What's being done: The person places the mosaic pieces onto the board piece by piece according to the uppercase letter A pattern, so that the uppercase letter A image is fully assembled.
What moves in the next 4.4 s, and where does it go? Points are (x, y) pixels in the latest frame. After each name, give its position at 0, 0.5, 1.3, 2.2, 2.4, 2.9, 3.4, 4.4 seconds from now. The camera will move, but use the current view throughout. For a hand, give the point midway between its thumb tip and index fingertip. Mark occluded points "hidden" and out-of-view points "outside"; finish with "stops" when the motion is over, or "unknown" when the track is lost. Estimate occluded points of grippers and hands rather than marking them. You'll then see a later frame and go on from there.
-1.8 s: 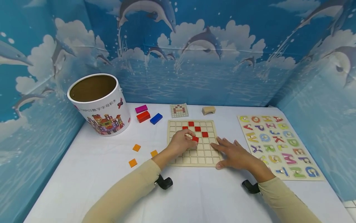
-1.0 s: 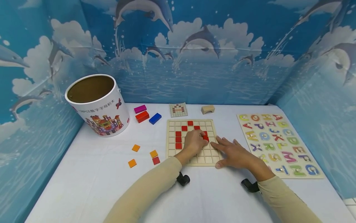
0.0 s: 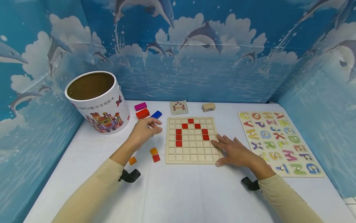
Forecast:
red square tile: (156, 158) (157, 158) (156, 158) (181, 142) (195, 141) (205, 143) stops
left hand: (168, 128) (162, 157) (164, 159) (190, 144) (202, 141) (211, 143) (212, 142) (137, 142)

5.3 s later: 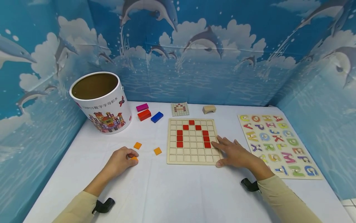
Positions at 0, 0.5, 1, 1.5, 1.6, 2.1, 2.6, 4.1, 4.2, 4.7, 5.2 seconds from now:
orange square tile: (134, 159) (134, 160) (134, 159) (145, 145) (152, 144) (193, 138) (200, 138) stops
orange square tile: (137, 146) (137, 146) (137, 146) (137, 146) (137, 146) (137, 146) (137, 146) (138, 144) (139, 144) (142, 140) (176, 132)
left hand: (143, 159) (142, 160) (143, 160) (152, 145) (159, 144) (197, 137) (205, 138) (145, 145) (145, 144) (150, 139) (183, 133)

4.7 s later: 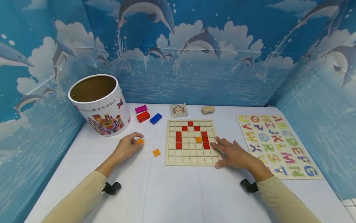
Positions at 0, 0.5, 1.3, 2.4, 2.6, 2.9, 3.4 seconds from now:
orange square tile: (140, 142) (175, 134) (192, 138) stops
left hand: (149, 141) (182, 134) (198, 140) (160, 147) (162, 151) (162, 152) (161, 146)

